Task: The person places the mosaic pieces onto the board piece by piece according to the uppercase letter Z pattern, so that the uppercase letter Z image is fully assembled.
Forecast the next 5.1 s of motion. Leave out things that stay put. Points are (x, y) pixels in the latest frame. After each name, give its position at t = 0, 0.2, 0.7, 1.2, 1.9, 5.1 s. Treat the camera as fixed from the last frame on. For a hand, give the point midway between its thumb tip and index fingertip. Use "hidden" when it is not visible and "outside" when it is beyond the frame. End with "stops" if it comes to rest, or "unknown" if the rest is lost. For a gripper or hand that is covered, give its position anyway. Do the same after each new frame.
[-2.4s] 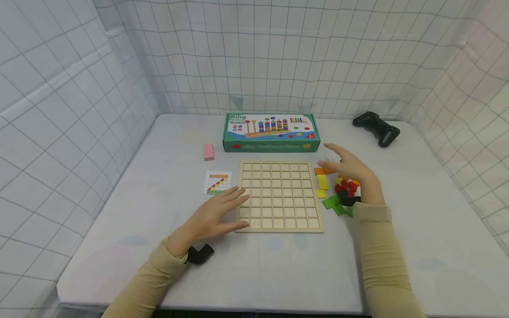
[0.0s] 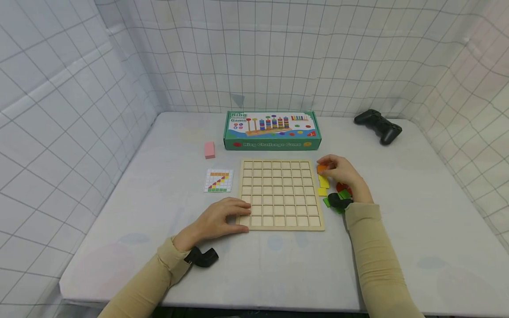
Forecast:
orange square mosaic tile: (322, 169) (322, 169) (319, 168) (284, 168) (259, 168) (257, 172)
right hand: (310, 168) (310, 168) (310, 168) (278, 165) (251, 164) (329, 156)

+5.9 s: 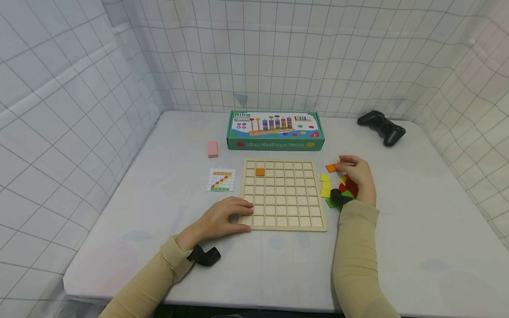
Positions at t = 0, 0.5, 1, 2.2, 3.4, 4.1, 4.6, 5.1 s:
orange square mosaic tile: (338, 166) (338, 165) (338, 166) (329, 159) (272, 170) stops
right hand: (330, 161) (330, 163) (330, 164) (321, 157) (264, 166) (269, 160) (288, 151) (303, 150)

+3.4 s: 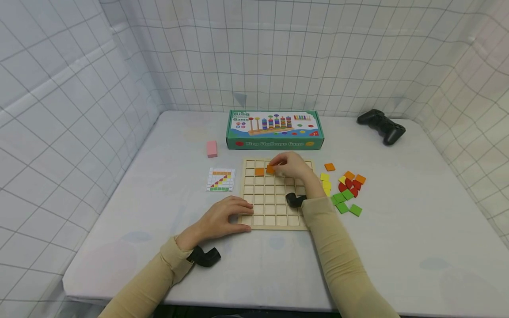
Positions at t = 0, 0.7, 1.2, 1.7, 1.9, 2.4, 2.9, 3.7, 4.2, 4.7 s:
right hand: (263, 166) (269, 160) (288, 150) (303, 150) (308, 151) (316, 154) (320, 158) (320, 164) stops

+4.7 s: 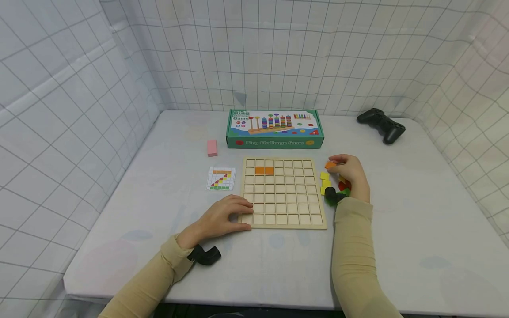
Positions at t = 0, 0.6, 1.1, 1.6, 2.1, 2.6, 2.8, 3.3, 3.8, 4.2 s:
orange square mosaic tile: (330, 165) (317, 160) (291, 164) (279, 170) stops
right hand: (321, 164) (310, 156) (283, 160) (272, 164) (279, 159) (301, 152) (310, 151) (330, 150) (340, 153) (344, 155)

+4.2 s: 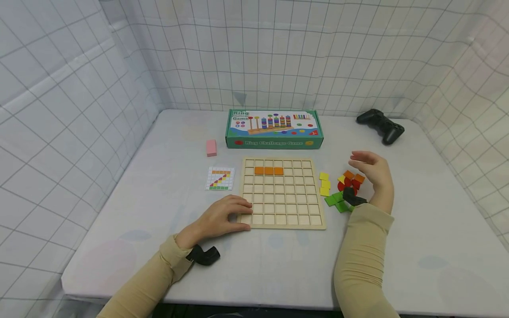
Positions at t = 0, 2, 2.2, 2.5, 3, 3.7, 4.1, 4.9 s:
orange square mosaic tile: (360, 178) hidden hidden hidden (360, 178) (338, 165) (304, 165) (289, 171)

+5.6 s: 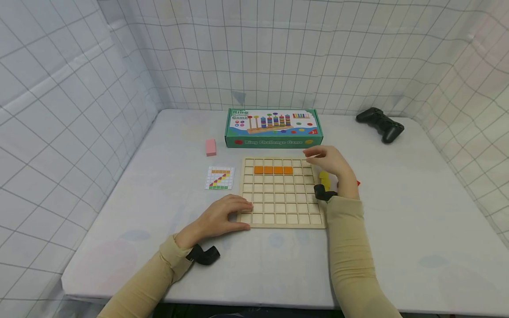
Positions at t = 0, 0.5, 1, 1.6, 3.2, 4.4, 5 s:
orange square mosaic tile: (347, 172) (347, 172) (347, 172) (347, 172) (345, 171) (346, 170) (322, 157)
right hand: (298, 156) (318, 151) (332, 150) (339, 154) (338, 166) (338, 168) (316, 153)

